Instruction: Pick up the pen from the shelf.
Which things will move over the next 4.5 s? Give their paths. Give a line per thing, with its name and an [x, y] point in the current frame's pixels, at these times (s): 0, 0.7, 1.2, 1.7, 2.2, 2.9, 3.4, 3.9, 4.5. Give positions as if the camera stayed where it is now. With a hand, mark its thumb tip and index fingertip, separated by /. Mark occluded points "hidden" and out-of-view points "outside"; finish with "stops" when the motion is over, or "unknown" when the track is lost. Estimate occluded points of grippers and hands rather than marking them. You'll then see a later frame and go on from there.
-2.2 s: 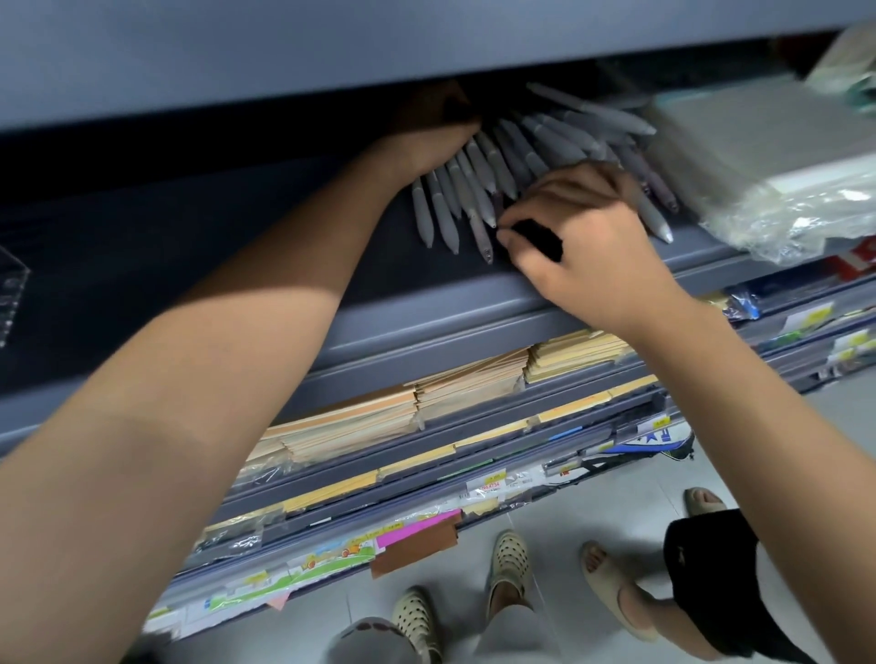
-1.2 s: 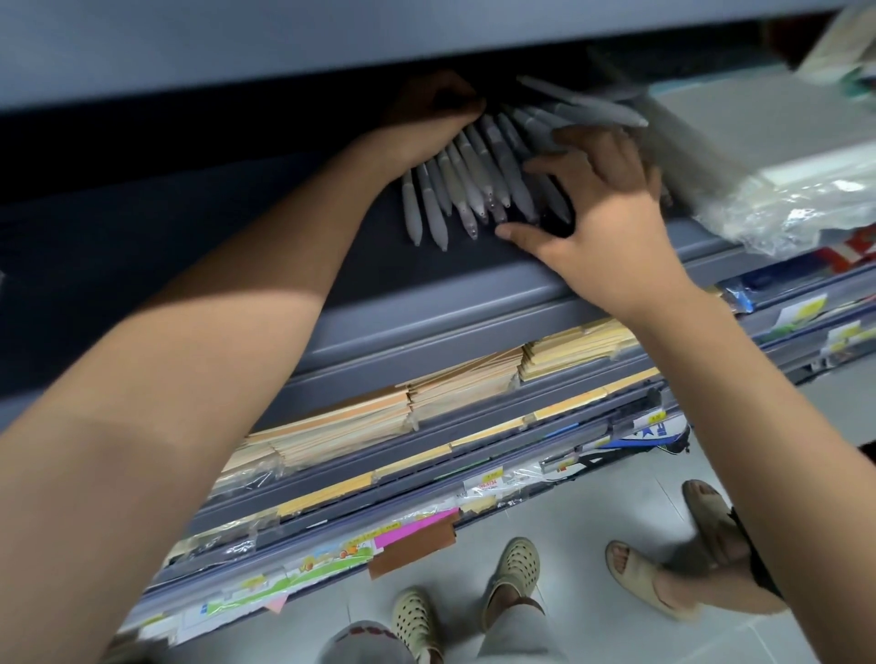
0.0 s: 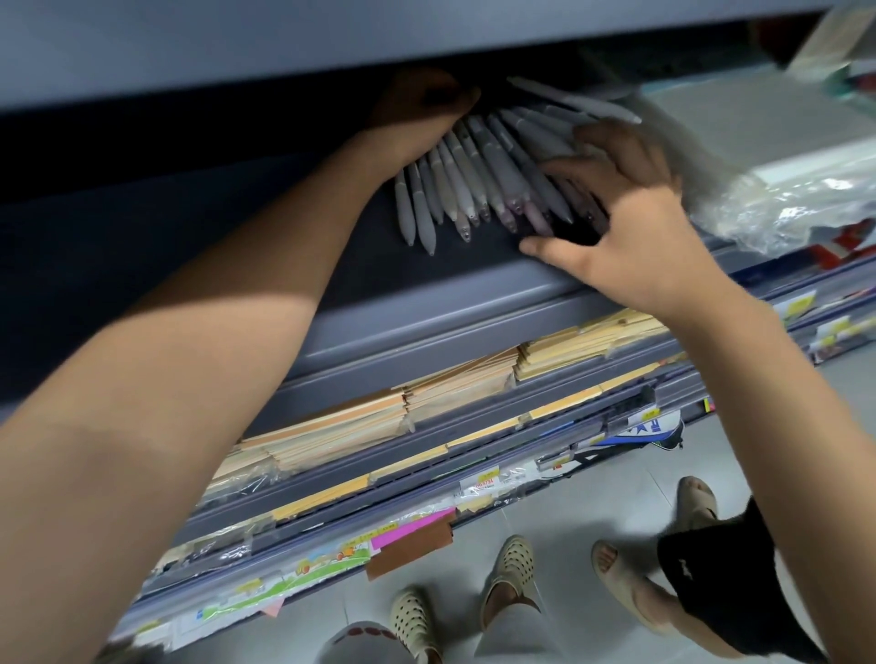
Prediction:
bunch of grey and pink pens: [438, 181] [438, 181] [438, 181] [438, 181] [456, 195] [465, 189] [460, 192] [421, 181] [382, 222]
left hand: [475, 96]/[470, 113] [470, 89]/[463, 118] [467, 89]/[460, 116] [423, 62]/[399, 54] [528, 179]/[465, 211] [501, 184]/[494, 219] [482, 213]/[475, 235] [422, 207]/[416, 232] [421, 235]/[417, 249]
right hand: [526, 239]/[546, 168] [464, 256]/[509, 148] [427, 230]/[503, 124] [582, 179]/[565, 179] [541, 149]/[557, 164] [553, 161]/[561, 159] [612, 122]/[589, 126] [570, 116]/[549, 125] [514, 146]/[530, 174]

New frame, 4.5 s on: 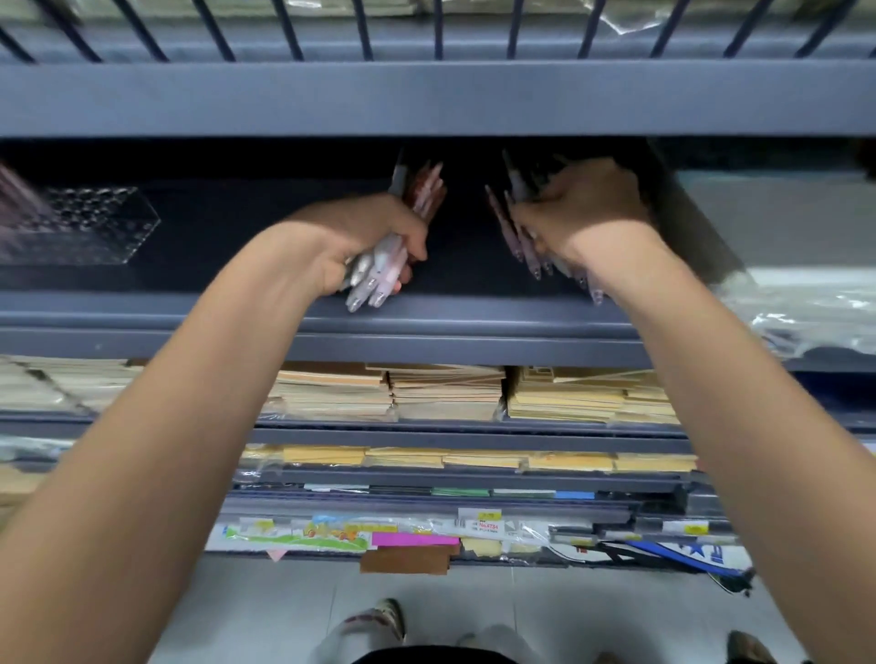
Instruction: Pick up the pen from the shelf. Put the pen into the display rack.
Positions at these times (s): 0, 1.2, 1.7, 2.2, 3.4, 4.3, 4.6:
bunch of grey and pink pens: [394, 240] outside outside outside outside outside outside
left hand: [420, 256]/[412, 265] outside outside outside outside outside outside
right hand: [516, 203]/[528, 229] outside outside outside outside outside outside

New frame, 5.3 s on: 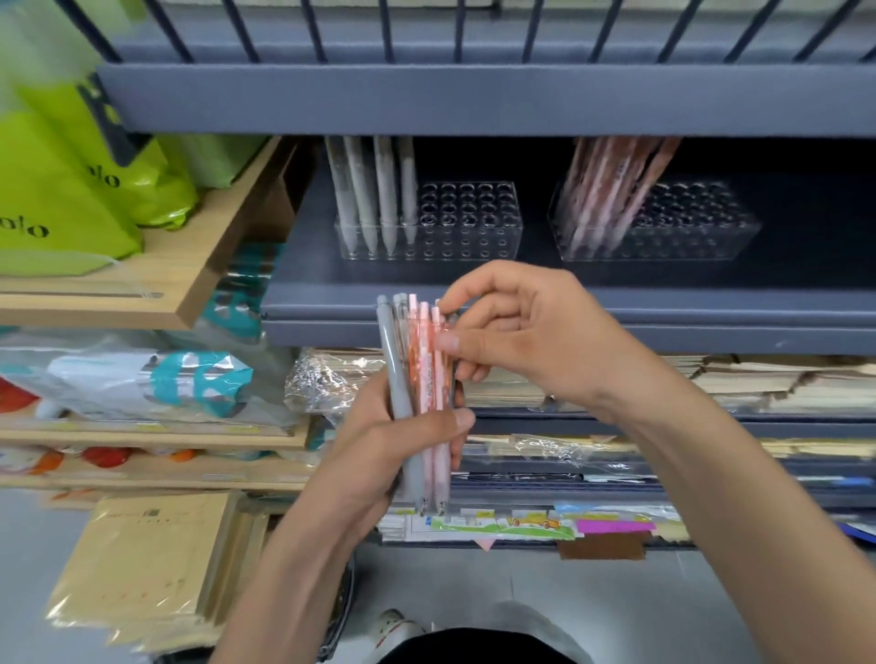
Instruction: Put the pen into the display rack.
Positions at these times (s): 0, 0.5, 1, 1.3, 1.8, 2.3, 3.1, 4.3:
bunch of grey and pink pens: [422, 401] [538, 376] [594, 369] [586, 392] [585, 417] [597, 421] [547, 397] [311, 392]
pink patterned pen: [439, 390] [586, 351] [817, 195] [723, 149] [646, 170] [649, 172] hidden hidden
grey pen: hidden [575, 344] [624, 355] [613, 369] [615, 396] [630, 398] [627, 386] [443, 291]
pink patterned pen: hidden hidden hidden hidden hidden hidden [571, 382] [332, 374]
left hand: [472, 423]/[458, 396] [602, 393]/[577, 375] [632, 380]/[644, 355] [638, 392]/[599, 342] [646, 428]/[590, 384] [667, 429]/[606, 379] [604, 409]/[561, 362] [353, 402]/[347, 368]
right hand: [442, 346]/[446, 319] [602, 310]/[579, 289] [856, 187]/outside [758, 151]/[761, 136] [671, 122]/[663, 103] [663, 129]/[664, 103] [615, 330]/[623, 314] [433, 290]/[434, 268]

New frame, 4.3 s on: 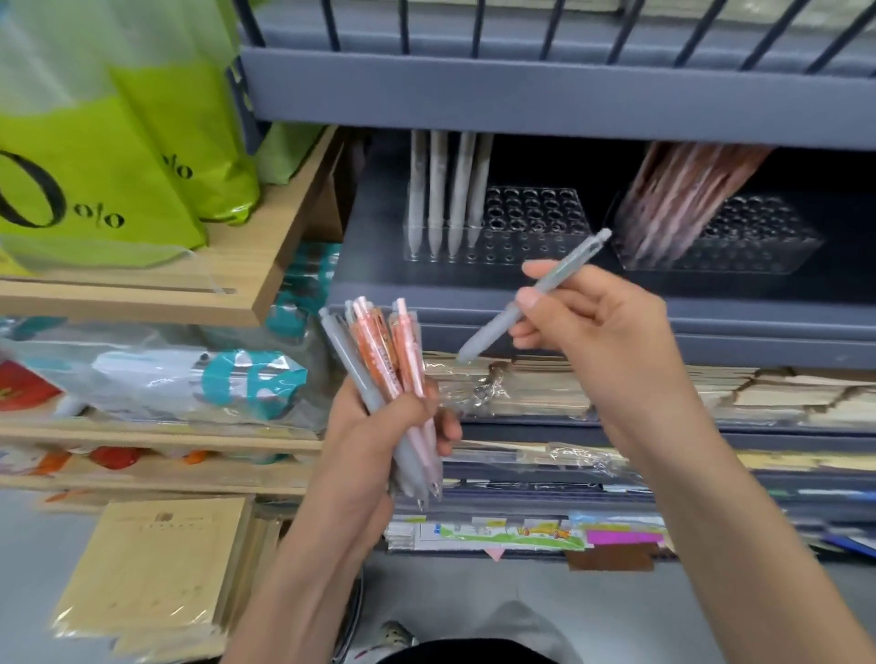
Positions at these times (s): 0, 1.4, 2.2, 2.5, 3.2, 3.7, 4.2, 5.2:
bunch of grey and pink pens: [391, 394] [320, 411] [345, 409] [385, 407] [584, 397] [649, 392] [681, 418] [637, 405]
grey pen: [535, 294] [486, 188] stops
pink patterned pen: [413, 376] [337, 394] [365, 386] [417, 386] [701, 333] [853, 249] [800, 180] [811, 196]
grey pen: hidden hidden hidden hidden [608, 379] [669, 376] [699, 397] [665, 392]
pink patterned pen: hidden hidden hidden hidden hidden hidden [690, 399] [654, 393]
left hand: [439, 406]/[425, 371] [363, 413]/[356, 387] [394, 404]/[379, 378] [429, 401]/[418, 385] [628, 400]/[603, 405] [703, 393]/[655, 362] [720, 413]/[717, 413] [670, 407]/[680, 409]
right hand: [524, 294]/[525, 271] [488, 181]/[496, 182] [480, 208]/[487, 200] [504, 231]/[500, 233] [689, 290]/[684, 273] [793, 264]/[803, 242] [772, 176]/[766, 179] [727, 302]/[720, 305]

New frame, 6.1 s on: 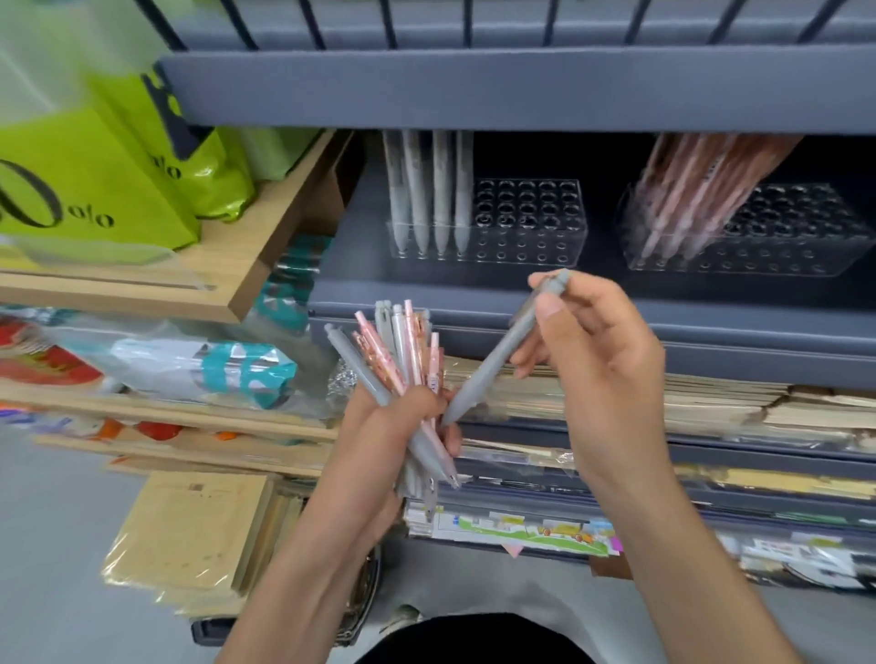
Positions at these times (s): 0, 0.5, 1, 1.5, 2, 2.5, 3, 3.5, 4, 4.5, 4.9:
bunch of grey and pink pens: [404, 394] [355, 388] [327, 399] [326, 398] [371, 399] [490, 415] [608, 422] [624, 428] [603, 424] [579, 410] [561, 402]
grey pen: [506, 349] [568, 168] [493, 158] stops
pink patterned pen: [434, 386] [386, 375] [355, 387] [367, 393] [410, 406] [571, 377] [799, 292] [832, 184] [748, 192] stops
pink patterned pen: hidden hidden hidden hidden hidden hidden hidden [643, 399] [622, 392] [601, 385] [584, 376]
left hand: [448, 402]/[433, 393] [392, 393]/[391, 384] [362, 403]/[362, 391] [369, 409]/[372, 392] [414, 414]/[417, 388] [535, 432]/[560, 431] [663, 427]/[655, 418] [666, 423]/[651, 429] [636, 428]/[647, 410] [620, 411]/[613, 383] [604, 401]/[595, 384]
right hand: [538, 304]/[526, 285] [570, 176]/[575, 158] [519, 141]/[534, 107] [515, 152]/[523, 152] [416, 369]/[422, 371] [603, 309]/[604, 330] [783, 297]/[781, 284] [853, 158]/[850, 174] [751, 180]/[764, 173] [748, 183]/[766, 160] [746, 195]/[758, 178]

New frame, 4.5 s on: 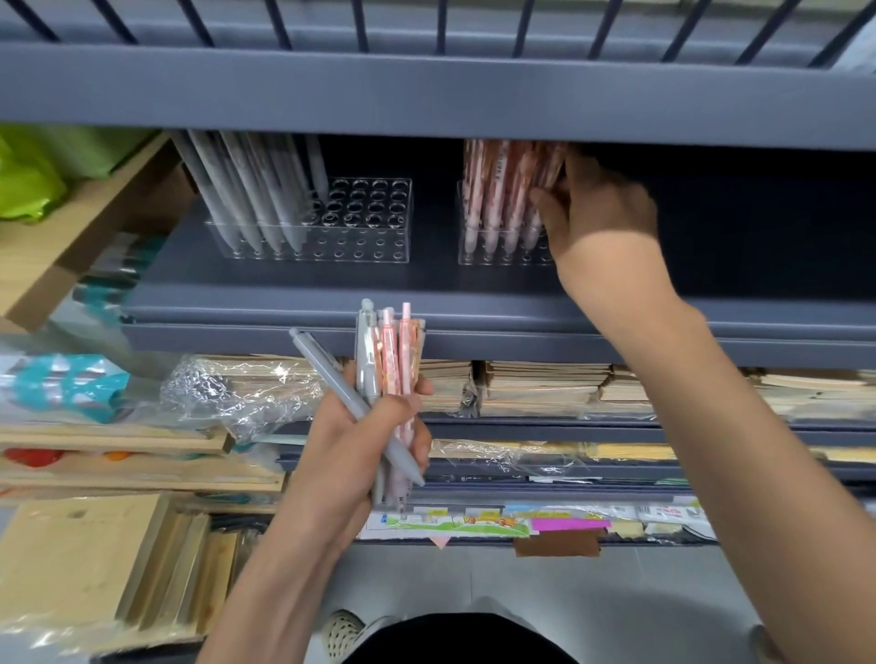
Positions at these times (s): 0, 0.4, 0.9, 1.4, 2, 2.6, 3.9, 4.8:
bunch of grey and pink pens: [385, 401] [367, 395] [313, 394] [218, 413] [305, 408] [453, 409] [422, 408] [259, 415]
pink patterned pen: [407, 376] [390, 369] [350, 372] [254, 394] [381, 351] [659, 177] hidden hidden
grey pen: hidden hidden hidden hidden [342, 394] [485, 388] [466, 389] [319, 345]
left hand: [418, 400]/[422, 374] [403, 392]/[405, 375] [364, 406]/[352, 380] [252, 414]/[257, 395] [349, 411]/[344, 396] [491, 402]/[505, 394] [467, 402]/[462, 388] [292, 409]/[309, 407]
right hand: [540, 182]/[561, 161] [542, 193]/[559, 177] [365, 330]/[364, 315] [278, 324]/[281, 319] [388, 332]/[388, 315] [657, 182]/[673, 172] [601, 189]/[582, 179] [313, 345]/[315, 327]

